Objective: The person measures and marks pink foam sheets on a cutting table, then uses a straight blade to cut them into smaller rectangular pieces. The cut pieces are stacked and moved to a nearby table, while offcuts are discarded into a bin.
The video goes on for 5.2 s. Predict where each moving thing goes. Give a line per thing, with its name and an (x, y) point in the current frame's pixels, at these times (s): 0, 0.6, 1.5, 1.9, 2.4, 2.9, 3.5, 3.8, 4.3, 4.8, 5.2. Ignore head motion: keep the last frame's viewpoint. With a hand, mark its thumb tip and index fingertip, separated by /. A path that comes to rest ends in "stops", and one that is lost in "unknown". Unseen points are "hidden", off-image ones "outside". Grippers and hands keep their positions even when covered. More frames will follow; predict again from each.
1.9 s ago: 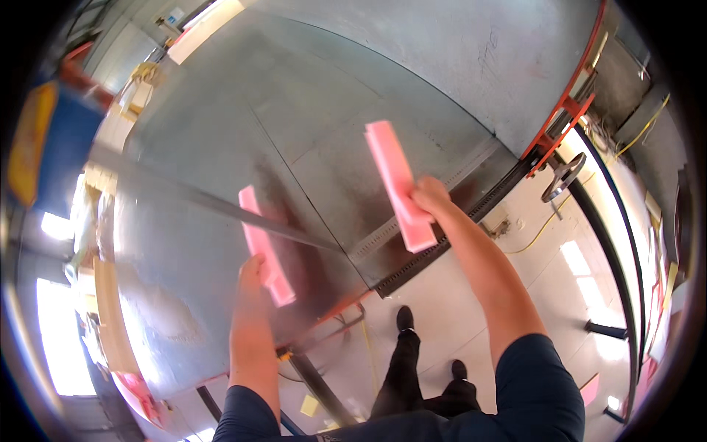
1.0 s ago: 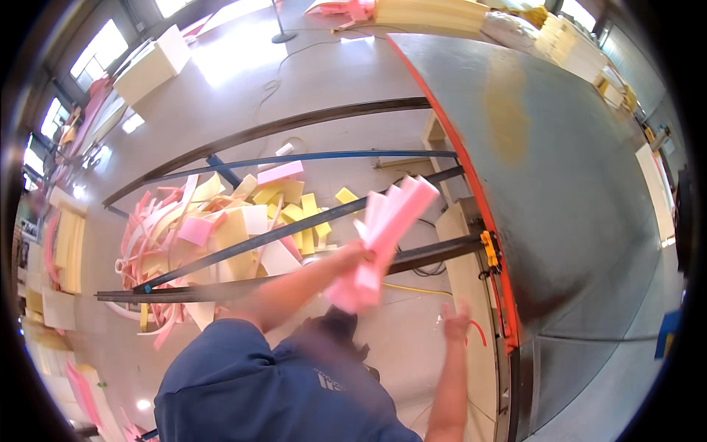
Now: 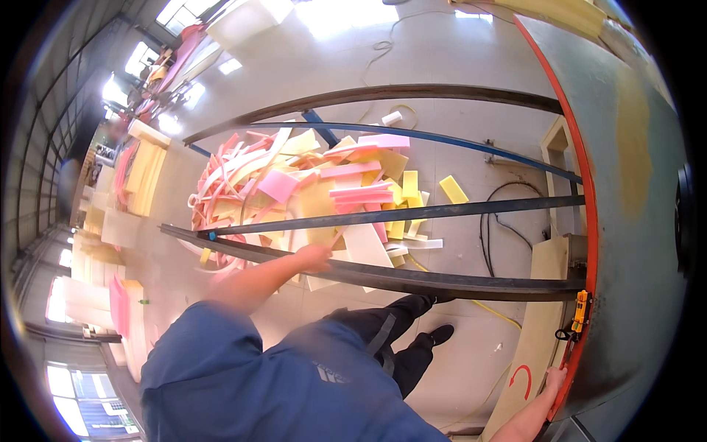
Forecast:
square pink foam sheet: (246, 379) (246, 379) (246, 379) (246, 379) (246, 379) (246, 379) (246, 379) (244, 375) (171, 365) (126, 345) (128, 343)
left hand: (330, 270)/(330, 258) (306, 327)/(304, 318) (264, 374)/(260, 368) (281, 390)/(279, 383) (288, 417)/(288, 416) (229, 414)/(231, 416) (231, 404)/(245, 413) (224, 406)/(236, 418) (198, 398)/(206, 402) (140, 348)/(141, 342) (141, 352)/(140, 351)
right hand: (553, 369)/(563, 367) (538, 368)/(544, 367) (470, 313)/(478, 310) (371, 272)/(377, 268) (295, 287)/(298, 285) (258, 308)/(260, 307) (241, 352)/(239, 344) (248, 355)/(246, 348) (170, 352)/(169, 353) (118, 328)/(117, 330) (120, 335)/(116, 333)

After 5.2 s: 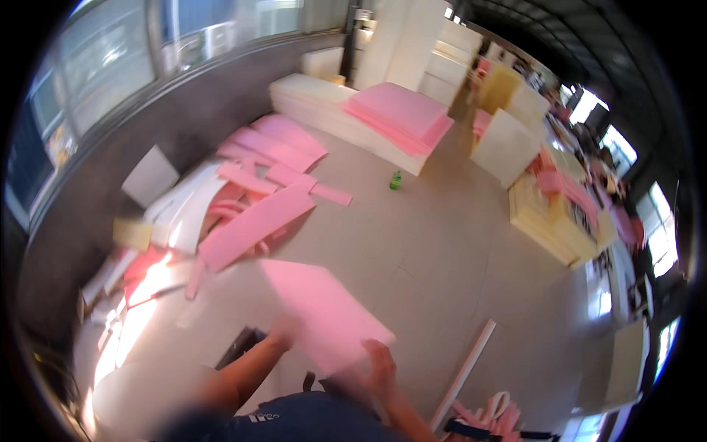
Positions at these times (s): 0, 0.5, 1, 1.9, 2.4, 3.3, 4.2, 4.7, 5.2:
square pink foam sheet: (326, 315) (202, 283) (242, 255) (316, 193) (322, 177) (300, 188) (275, 172) (285, 169) (293, 172)
long wide pink foam sheet: (256, 224) (256, 224) (256, 224) (260, 228) (278, 204) (286, 174) stops
oblong pink foam slab: (246, 179) (246, 179) (246, 179) (246, 179) (246, 179) (246, 179) (247, 186) (284, 181) (299, 183)
left hand: (299, 324)/(302, 314) (209, 294)/(202, 287) (236, 267)/(233, 267) (361, 209)/(358, 215) (349, 194)/(347, 201) (316, 194)/(308, 198) (293, 180)/(288, 189) (309, 177)/(309, 189) (322, 180)/(321, 192)
right hand: (356, 363)/(365, 345) (354, 216)/(355, 199) (343, 161)/(339, 151) (296, 185)/(284, 182) (260, 159)/(251, 161) (304, 125)/(307, 119) (257, 177)/(255, 182) (306, 170)/(303, 175) (266, 195)/(262, 197)

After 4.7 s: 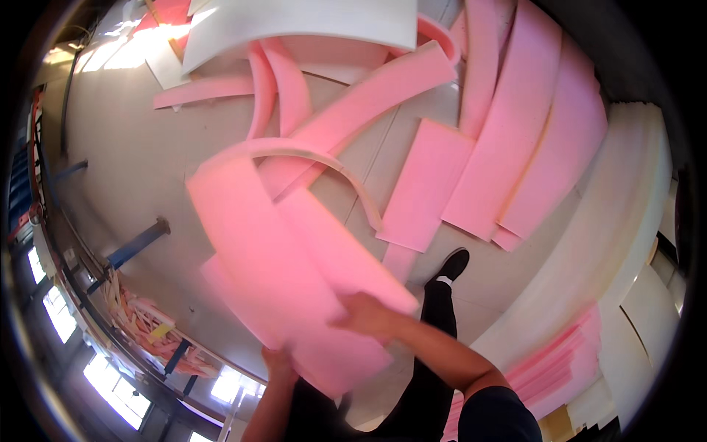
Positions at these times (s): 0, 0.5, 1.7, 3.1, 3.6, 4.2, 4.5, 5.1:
square pink foam sheet: (326, 271) (342, 279) (381, 277) (496, 203) (516, 34) stops
oblong pink foam slab: (276, 276) (298, 301) (335, 272) (377, 177) outside hidden hidden hidden
thin flexible pink foam strip: (304, 152) (262, 133) (530, 114) (530, 114) (530, 114) hidden hidden hidden
small rectangular pink foam sheet: (425, 185) (425, 185) (427, 185) outside hidden hidden hidden hidden
left hand: (291, 339)/(282, 324) (302, 350)/(295, 333) (314, 337)/(302, 310) (346, 338)/(316, 236) (355, 281)/(337, 240) (196, 366)/(198, 363) (262, 401)/(262, 382) (221, 416)/(221, 408)
right hand: (335, 318)/(336, 301) (312, 177)/(304, 168) (426, 247)/(442, 249) (533, 255)/(514, 228) (568, 142)/(572, 135) (238, 297)/(235, 285) (249, 295)/(247, 275) (169, 335)/(172, 332)

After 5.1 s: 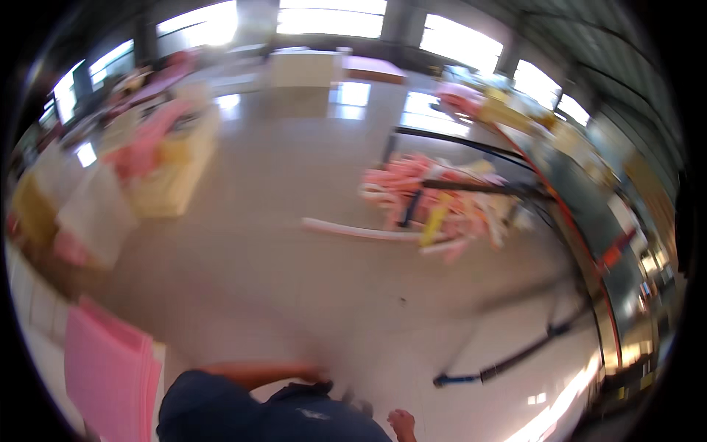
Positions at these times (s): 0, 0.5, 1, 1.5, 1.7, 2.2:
left hand: (325, 380)/(328, 371) (302, 356)/(293, 357) (193, 324)/(178, 332) (259, 194)/(253, 191) (268, 260)/(261, 264) (276, 316)/(286, 319)
right hand: (391, 414)/(390, 412) (404, 349)/(404, 348) (375, 265)/(376, 266) (328, 228)/(330, 229) (317, 209)/(317, 208) (231, 266)/(224, 265)

